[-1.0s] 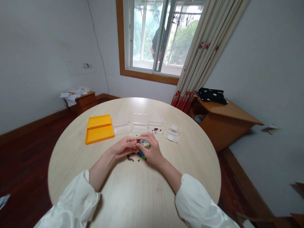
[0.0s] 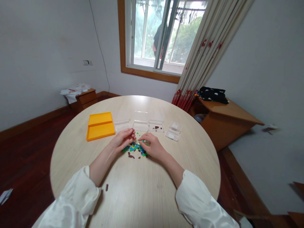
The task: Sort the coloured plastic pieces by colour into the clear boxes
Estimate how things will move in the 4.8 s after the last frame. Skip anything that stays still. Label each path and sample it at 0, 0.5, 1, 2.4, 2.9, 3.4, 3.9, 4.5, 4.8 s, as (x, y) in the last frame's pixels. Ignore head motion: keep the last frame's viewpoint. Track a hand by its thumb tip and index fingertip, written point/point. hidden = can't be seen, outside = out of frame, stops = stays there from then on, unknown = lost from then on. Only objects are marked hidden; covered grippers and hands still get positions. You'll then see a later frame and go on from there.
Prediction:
long brown plastic brick: (107, 187) (107, 189) hidden (157, 125) hidden hidden hidden hidden hidden
left hand: (135, 131)/(134, 131) (128, 139)/(126, 127) (129, 127)/(131, 125) unknown
right hand: (139, 143)/(137, 143) (108, 192)/(104, 189) (117, 169)/(116, 172) (157, 126)/(156, 123) (152, 131)/(149, 128) (144, 138)/(140, 138) (144, 140)/(141, 139) (145, 136)/(143, 137) (146, 136)/(143, 134)

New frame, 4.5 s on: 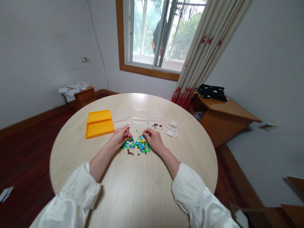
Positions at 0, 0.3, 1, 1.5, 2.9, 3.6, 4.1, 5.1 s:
cluster of brown plastic bricks: (129, 128) (129, 128) (134, 132) (137, 134) stops
left hand: (131, 122)/(126, 131) (131, 124)/(129, 129) (135, 129)/(132, 131) (138, 132)/(134, 135) (138, 132)/(134, 136) (138, 132)/(138, 135) stops
right hand: (144, 133)/(142, 134) (144, 134)/(142, 132) (143, 134)/(141, 133) (139, 134)/(137, 133) (137, 136)/(136, 134) (139, 134)/(136, 134) stops

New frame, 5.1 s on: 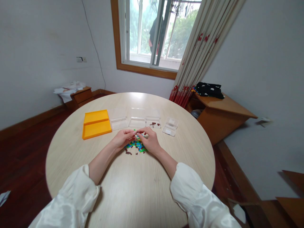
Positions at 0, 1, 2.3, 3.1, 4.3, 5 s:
cluster of brown plastic bricks: (136, 133) (130, 129) (132, 130) (128, 130) (133, 132) (136, 135)
small brown plastic brick: hidden (157, 121) (149, 124) hidden hidden hidden
left hand: (137, 132)/(137, 134) (133, 125)/(130, 131) (135, 128)/(133, 134) (130, 124)/(129, 131) (135, 128)/(135, 132) (137, 133)/(137, 135)
right hand: (137, 133)/(135, 133) (155, 123)/(154, 119) (149, 125)/(150, 125) (139, 136)/(136, 135) (143, 132)/(139, 132) (139, 135)/(133, 137)

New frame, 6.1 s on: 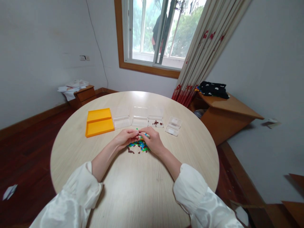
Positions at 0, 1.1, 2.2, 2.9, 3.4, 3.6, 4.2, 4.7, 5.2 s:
cluster of brown plastic bricks: (139, 134) (139, 132) (139, 133) (139, 132) (139, 132) (139, 132) (135, 130) stops
left hand: (140, 133)/(138, 134) (139, 134)/(141, 133) (138, 133)/(141, 134) (139, 132)/(140, 131) (139, 133)/(140, 134) (139, 133)/(140, 134) (135, 127)/(134, 129) (134, 125)/(133, 128) (133, 125)/(132, 127)
right hand: (140, 133)/(137, 132) (140, 134)/(136, 132) (139, 133)/(137, 132) (140, 133)/(137, 130) (139, 134)/(137, 133) (140, 133)/(138, 133) (157, 122)/(158, 122) (158, 123)/(160, 121) (158, 123)/(160, 119)

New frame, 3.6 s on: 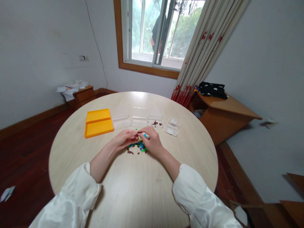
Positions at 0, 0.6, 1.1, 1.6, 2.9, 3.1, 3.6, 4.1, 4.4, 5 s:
cluster of brown plastic bricks: (138, 133) (134, 130) (133, 131) (132, 130) hidden hidden hidden hidden hidden hidden
small blue plastic brick: hidden hidden hidden hidden hidden hidden (134, 128) (138, 132) (133, 128) (121, 123)
left hand: (139, 134)/(140, 135) (135, 127)/(134, 130) (134, 126)/(132, 129) (133, 126)/(131, 128) (126, 123)/(124, 129) (126, 123)/(124, 129) (136, 128)/(134, 130) (141, 133)/(139, 133) (134, 127)/(134, 126) (121, 122)/(121, 123)
right hand: (139, 134)/(137, 134) (156, 123)/(157, 122) (157, 124)/(159, 122) (158, 124)/(159, 120) (145, 136)/(142, 134) (146, 136)/(141, 133) (144, 135)/(141, 130) (140, 134)/(140, 129) (144, 131)/(143, 124) (143, 131)/(140, 131)

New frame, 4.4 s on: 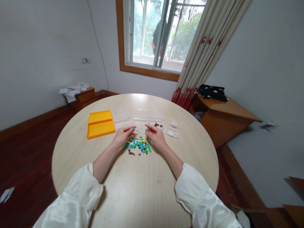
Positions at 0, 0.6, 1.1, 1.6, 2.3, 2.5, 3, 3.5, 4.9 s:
small blue plastic brick: (134, 129) (123, 124) (121, 125) stops
small blue plastic brick: hidden hidden hidden (142, 133) (141, 135) (140, 135) (126, 124) hidden hidden
left hand: (136, 128)/(136, 127) (122, 123)/(122, 124) (117, 123)/(119, 121) (135, 127)/(134, 129) (143, 138)/(141, 136) (142, 136)/(140, 134) (126, 125)/(124, 124) (120, 125)/(118, 123) (124, 123)/(123, 122)
right hand: (145, 132)/(144, 125) (144, 132)/(142, 132) (142, 133)/(141, 135) (142, 135)/(141, 132) (141, 136)/(144, 135) (141, 135)/(144, 134) (143, 138)/(139, 138) (142, 138)/(139, 140) (145, 136)/(143, 137)

